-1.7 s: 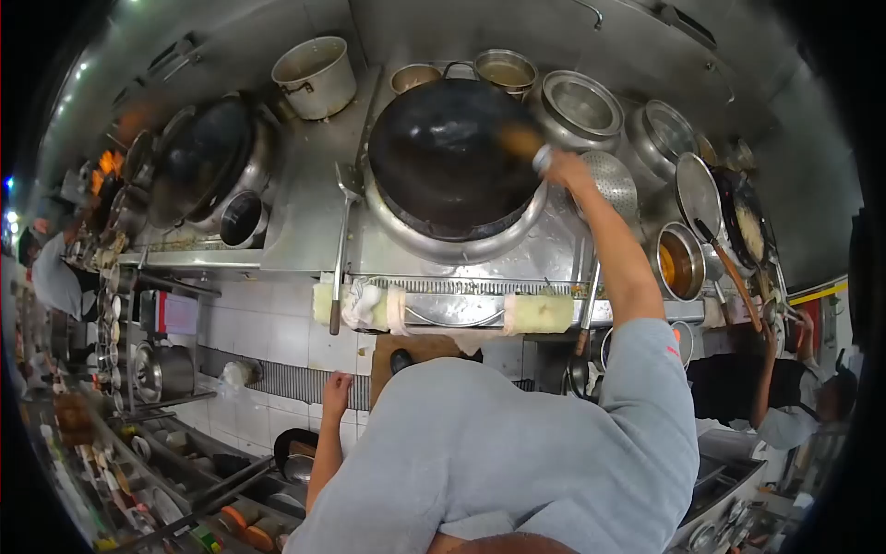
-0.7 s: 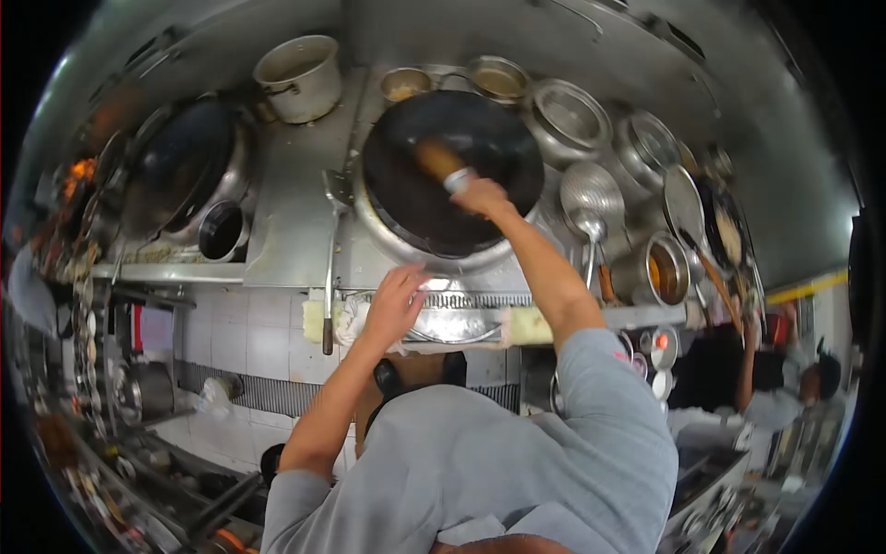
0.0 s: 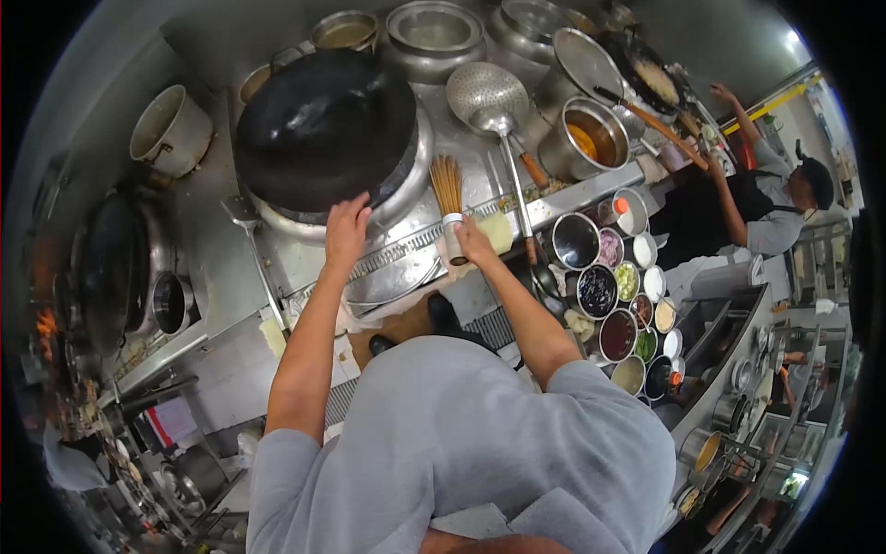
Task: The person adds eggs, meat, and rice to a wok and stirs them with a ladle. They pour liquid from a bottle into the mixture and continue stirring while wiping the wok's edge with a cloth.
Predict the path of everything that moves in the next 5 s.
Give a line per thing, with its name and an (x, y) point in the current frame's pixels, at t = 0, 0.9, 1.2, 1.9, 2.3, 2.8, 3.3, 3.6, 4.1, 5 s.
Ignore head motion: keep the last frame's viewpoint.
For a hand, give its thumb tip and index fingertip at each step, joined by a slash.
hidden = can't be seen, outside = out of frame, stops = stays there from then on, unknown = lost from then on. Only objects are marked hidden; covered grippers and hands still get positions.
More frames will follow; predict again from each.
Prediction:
long steel ladle: (515, 180) (498, 138) (401, 224) (294, 286) (382, 351) (450, 185) (513, 173) (486, 166) (403, 219) (407, 214)
black wok: (327, 132) (327, 132) (327, 132) (327, 132) (327, 132) (327, 132) (327, 132) (327, 132) (320, 120) (339, 117)
pale pink cloth: (401, 305) (402, 318) (401, 330) (397, 322) (392, 316) (404, 307) stops
left hand: (368, 209)/(368, 200) (394, 335)/(394, 331) (409, 378)/(407, 376) (378, 335)/(365, 338) (354, 318)/(358, 318) (370, 422)/(362, 410) (377, 304)/(366, 281) (367, 223)/(361, 206) (351, 207)/(352, 204) (428, 266)/(445, 280)
right hand: (455, 228)/(463, 220) (490, 250)/(489, 251) (456, 339)/(461, 332) (374, 351)/(371, 346) (455, 399)/(456, 390) (452, 276)/(453, 255) (509, 235)/(519, 223) (498, 239)/(499, 219) (454, 281)/(459, 253) (448, 230)/(467, 209)

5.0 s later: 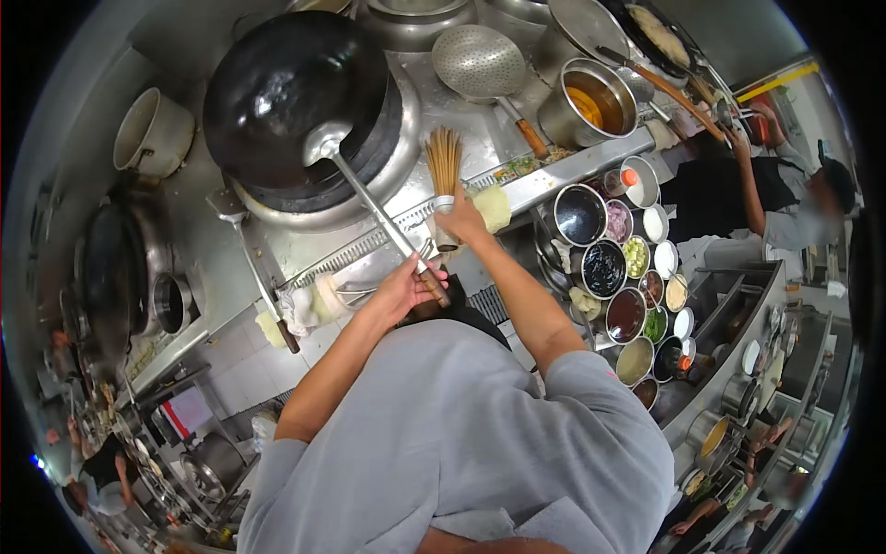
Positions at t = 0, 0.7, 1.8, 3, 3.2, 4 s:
bamboo wok brush: (444, 187) (473, 174) stops
long steel ladle: (374, 208) (401, 185) (411, 203) stops
left hand: (414, 253)/(433, 266) (354, 210)/(333, 184) (564, 339)/(580, 319) (634, 516)/(633, 511) (665, 497)/(661, 493) (671, 487)/(661, 483)
right hand: (439, 209)/(459, 184) (475, 249)/(472, 238) (514, 455)/(521, 450) outside outside outside

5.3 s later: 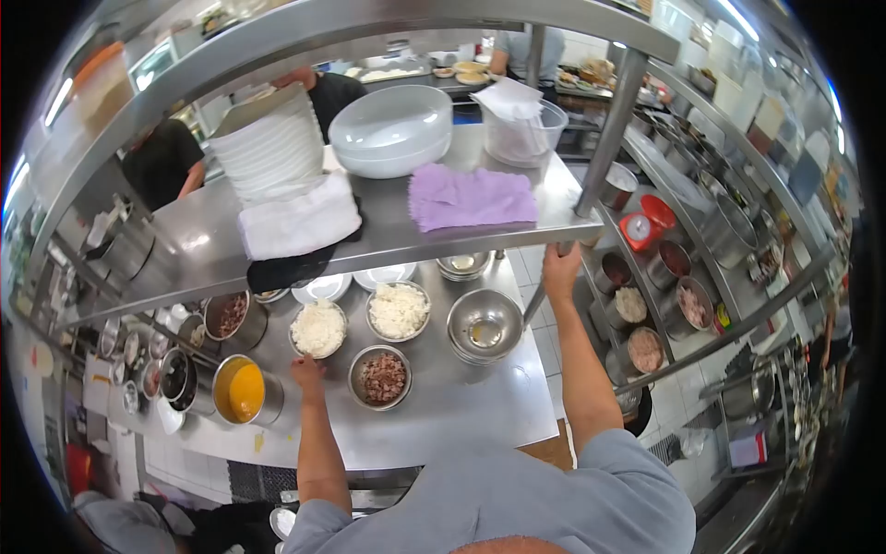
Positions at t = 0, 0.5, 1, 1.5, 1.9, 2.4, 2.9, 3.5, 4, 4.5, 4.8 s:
steel bowl of white rice: (317, 330) (324, 415) (374, 549) outside outside outside outside stops
left hand: (308, 353)/(308, 356) (326, 442)/(327, 444) outside outside outside outside outside stops
right hand: (550, 238)/(555, 238) (546, 236)/(557, 227) (473, 364)/(463, 351) outside outside outside outside outside outside stops

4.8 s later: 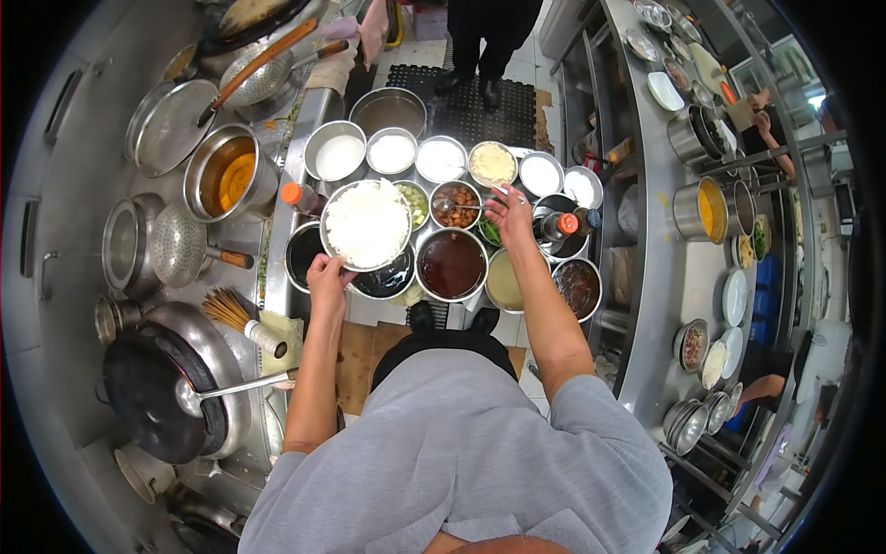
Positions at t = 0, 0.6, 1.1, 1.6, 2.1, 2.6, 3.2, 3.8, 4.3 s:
steel bowl of white rice: (365, 224) (370, 215) (383, 189) (419, 200) (438, 216) (449, 215) (443, 219) (447, 216) (447, 203)
small metal spoon: (479, 176) (481, 174) (466, 171) (530, 140) (523, 153) (527, 161) (530, 159) (528, 157) (546, 143)
left hand: (340, 257)/(335, 264) (345, 246)/(339, 254) (361, 214)/(355, 222) (392, 228)/(385, 235) (415, 249)/(409, 257) (427, 248)/(422, 255) (421, 254)/(418, 262) (425, 250)/(420, 258) (426, 235)/(421, 241)
right hand: (513, 188)/(504, 186) (516, 187)/(506, 185) (508, 184)/(497, 177) (574, 137)/(562, 136) (557, 147)/(547, 149) (553, 151)/(543, 154) (560, 153)/(550, 156) (558, 149)/(547, 152) (572, 137)/(559, 139)

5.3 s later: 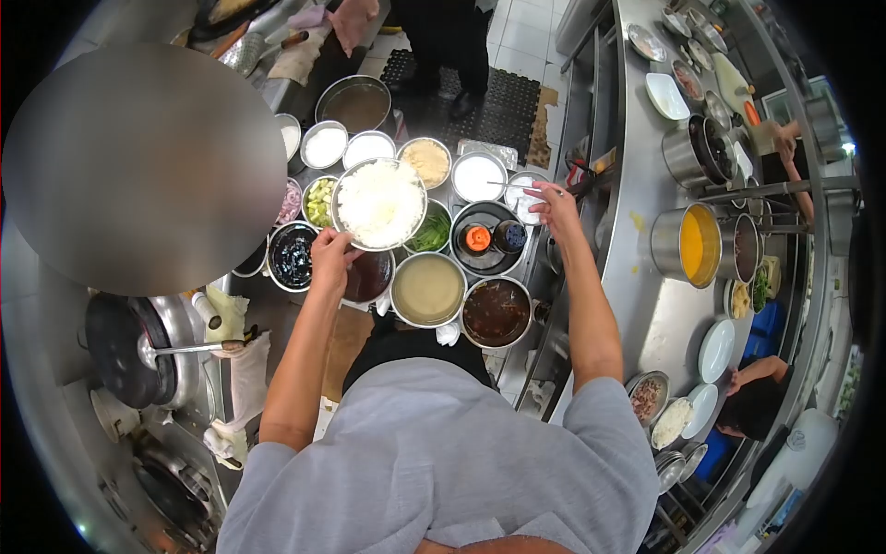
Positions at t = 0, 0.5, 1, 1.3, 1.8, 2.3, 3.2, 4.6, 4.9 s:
steel bowl of white rice: (379, 204) (389, 201) (387, 201) (385, 203) (385, 203) (399, 194) (489, 332) (594, 437) hidden
small metal spoon: (515, 186) (516, 185) (518, 187) (517, 187) (517, 187) (483, 168) (512, 214) hidden hidden
left hand: (349, 233)/(341, 239) (358, 229)/(349, 236) (357, 229)/(348, 236) (355, 230)/(345, 236) (355, 230)/(347, 237) (369, 221)/(362, 225) (439, 328)/(428, 326) (348, 483)/(355, 473) (356, 489)/(356, 487)
right hand: (543, 186)/(535, 185) (555, 193)/(544, 191) (555, 195)/(545, 193) (555, 196)/(543, 194) (555, 195)/(544, 193) (546, 176)/(534, 172) (500, 404)/(499, 391) (440, 428)/(443, 417) (355, 400)/(357, 390)

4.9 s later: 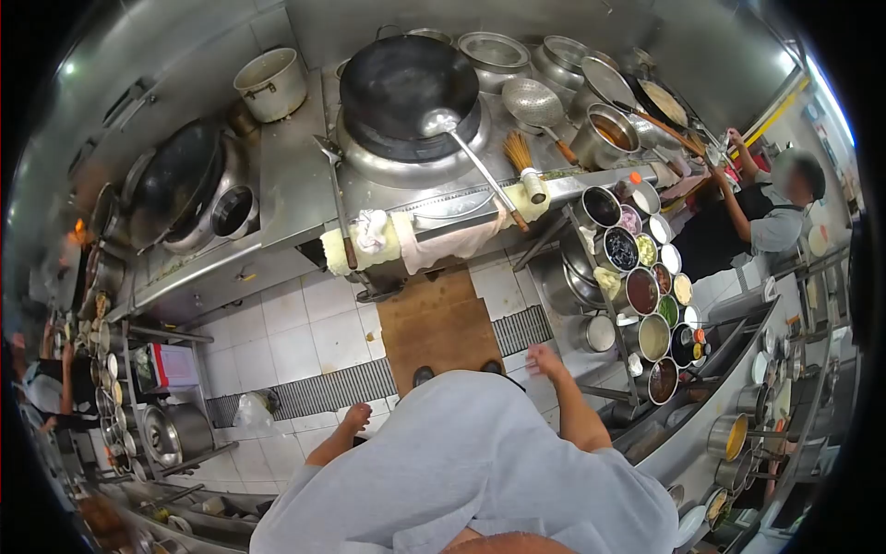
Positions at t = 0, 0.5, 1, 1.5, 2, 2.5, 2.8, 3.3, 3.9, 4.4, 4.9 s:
long steel ladle: (476, 163) (476, 164) (496, 101) (558, 123) (531, 120) (487, 121) (525, 93) (526, 128) (550, 115) (632, 128) (625, 128)
black wok: (408, 89) (408, 89) (408, 89) (416, 102) (402, 112) (432, 86) (408, 109) (417, 93) (425, 86) stops
left hand: (374, 414)/(373, 412) (388, 362)/(387, 359) (450, 185)/(447, 171) (439, 133)/(441, 131) (357, 122)/(366, 132) (424, 130)/(419, 142) (353, 118)/(359, 128) (409, 138)/(412, 137) (434, 160)/(433, 138) (433, 148)/(434, 130) (435, 168)/(430, 132)
right hand: (527, 351)/(527, 348) (517, 230)/(522, 226) (518, 171)/(513, 171) (557, 204)/(560, 200) (541, 197)/(544, 191) (502, 202)/(512, 178) (531, 154)/(525, 146) (526, 203)/(529, 191) (546, 195)/(551, 188) (624, 162)/(626, 165) (632, 148)/(633, 152)

